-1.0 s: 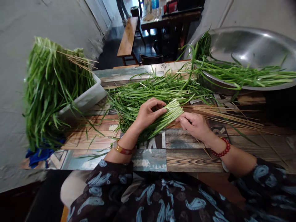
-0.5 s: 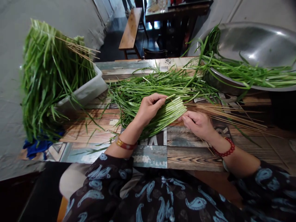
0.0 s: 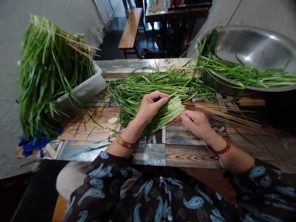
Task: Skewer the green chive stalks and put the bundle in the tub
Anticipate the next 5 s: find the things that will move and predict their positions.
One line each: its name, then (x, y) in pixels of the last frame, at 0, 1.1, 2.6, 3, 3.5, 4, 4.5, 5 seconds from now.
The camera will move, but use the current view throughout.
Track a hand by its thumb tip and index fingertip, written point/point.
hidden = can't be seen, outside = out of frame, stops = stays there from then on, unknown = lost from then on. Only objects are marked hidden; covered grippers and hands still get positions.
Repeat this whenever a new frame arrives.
bundle of green chives: (163, 116) (164, 116) (162, 116) (161, 116) (150, 109) (99, 23) (142, 103) (133, 118)
bamboo skewer: hidden hidden hidden hidden (181, 90) outside (177, 65) (170, 83)
left hand: (169, 100)/(169, 100) (168, 99)/(167, 100) (169, 103)/(168, 104) (175, 109)/(170, 109) (167, 99)/(166, 94) (114, 8)/(120, 6) (133, 112)/(137, 104) (137, 93)/(152, 90)
right hand: (181, 116)/(177, 121) (181, 116)/(176, 121) (180, 115)/(176, 121) (179, 115)/(176, 118) (189, 92)/(181, 95) (207, 11)/(183, 32) (189, 69)/(180, 73) (183, 90)/(175, 92)

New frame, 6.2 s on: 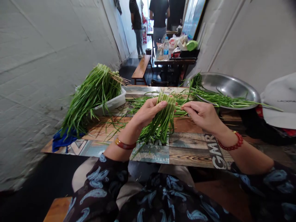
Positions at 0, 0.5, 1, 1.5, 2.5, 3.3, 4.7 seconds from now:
bundle of green chives: (162, 117) (165, 118) (166, 118) (166, 118) (165, 123) (166, 123) (166, 119)
bamboo skewer: (179, 106) (181, 107) (181, 109) (180, 109) (177, 109) (171, 106) (180, 100)
left hand: (169, 102)/(175, 103) (170, 103)/(177, 106) (170, 102)/(177, 104) (169, 102)/(173, 110) (171, 112)/(165, 112) (166, 109)/(167, 111) (176, 114)/(176, 111)
right hand: (185, 108)/(181, 110) (187, 109)/(182, 111) (186, 110)/(182, 114) (185, 110)/(182, 114) (182, 110)/(182, 112) (184, 109)/(183, 112) (182, 100)/(180, 105)

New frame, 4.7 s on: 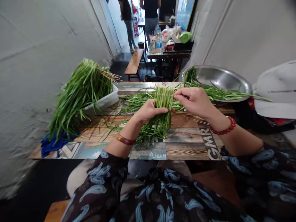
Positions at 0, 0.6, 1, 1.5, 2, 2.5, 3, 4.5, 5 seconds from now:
bundle of green chives: (161, 116) (141, 83) (154, 105) (162, 133) (162, 133) (164, 137) (165, 131) (164, 127) (164, 126)
bamboo skewer: (174, 96) (181, 123) (184, 139) (188, 157) (187, 155) (190, 157) (192, 150) (180, 125) (180, 124)
single chive stalk: hidden hidden hidden hidden hidden (170, 120) (165, 116) (166, 107) (166, 108)
left hand: (170, 111)/(170, 108) (148, 113)/(151, 103) (135, 124)/(134, 120) (159, 115)/(159, 116) (163, 115)/(163, 117) (167, 121)/(167, 122) (162, 118)/(162, 120) (170, 108)/(166, 112) (170, 110)/(166, 113)
right hand: (176, 96)/(175, 101) (140, 65)/(151, 73) (170, 100)/(172, 97) (178, 130)/(181, 130) (180, 126)/(179, 126) (181, 131)/(180, 130) (178, 123)/(177, 122) (172, 114)/(169, 110) (172, 114)/(169, 111)

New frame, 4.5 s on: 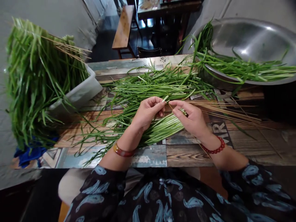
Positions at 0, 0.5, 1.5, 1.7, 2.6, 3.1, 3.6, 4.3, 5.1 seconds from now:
single chive stalk: (164, 101) (164, 102) (164, 102) (164, 102) (165, 102) (166, 103) (166, 103) (167, 103) (168, 106)
left hand: (170, 103)/(164, 106) (170, 105)/(164, 108) (171, 104)/(164, 107) (171, 104)/(164, 107) (171, 105)/(165, 108) (172, 107)/(166, 109) (170, 105)/(167, 109) stops

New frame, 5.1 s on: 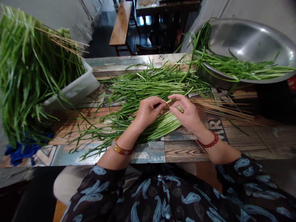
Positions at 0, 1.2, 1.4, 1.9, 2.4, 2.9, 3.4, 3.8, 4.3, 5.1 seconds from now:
bamboo skewer: (185, 126) (187, 131) (187, 131) (187, 130) (185, 128) (185, 128) (186, 128) (186, 128) (185, 128) (187, 131)
single chive stalk: (166, 103) (164, 108) (165, 109) (165, 108) (167, 106) (167, 107) (167, 107) (167, 106) hidden hidden
single chive stalk: hidden hidden hidden (161, 99) (165, 101) (165, 100) (166, 101) (166, 102) (166, 105) hidden
left hand: (167, 105)/(167, 108) (151, 100)/(154, 101) (157, 107)/(158, 107) (161, 101)/(159, 101) (167, 103)/(165, 106) (166, 103)/(164, 104) (166, 104)/(165, 105) (165, 104)/(166, 107) (165, 106)/(167, 110) (156, 105)/(159, 103)
right hand: (171, 108)/(169, 98) (170, 108)/(170, 103) (170, 109)/(170, 103) (170, 108)/(170, 103) (170, 108)/(170, 103) (170, 108)/(170, 104) (170, 108)/(170, 103) (170, 107)/(172, 100) (170, 108)/(170, 102) (169, 109)/(169, 106)

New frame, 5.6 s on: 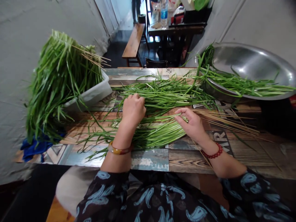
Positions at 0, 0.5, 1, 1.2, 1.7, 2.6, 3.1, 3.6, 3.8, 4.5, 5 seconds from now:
single chive stalk: hidden hidden (168, 105) (171, 109) (171, 109) (173, 110) (173, 110) (175, 113) hidden hidden hidden
left hand: (142, 104)/(146, 104) (167, 113)/(167, 113) (165, 109)/(168, 107) (169, 110)/(171, 110) (169, 110)/(170, 112) (170, 111)/(172, 114) (170, 111)/(172, 114) (172, 114)/(174, 117) (173, 115)/(175, 116) (174, 118)/(174, 120) (153, 97)/(155, 96)
right hand: (175, 117)/(175, 115) (176, 117)/(176, 114) (177, 115)/(176, 114) (178, 114)/(176, 114) (178, 115)/(176, 114) (177, 115)/(176, 114) (177, 114)/(176, 114) (177, 114)/(179, 107) (177, 114)/(176, 110) (177, 114)/(176, 114) (176, 114)/(175, 115)

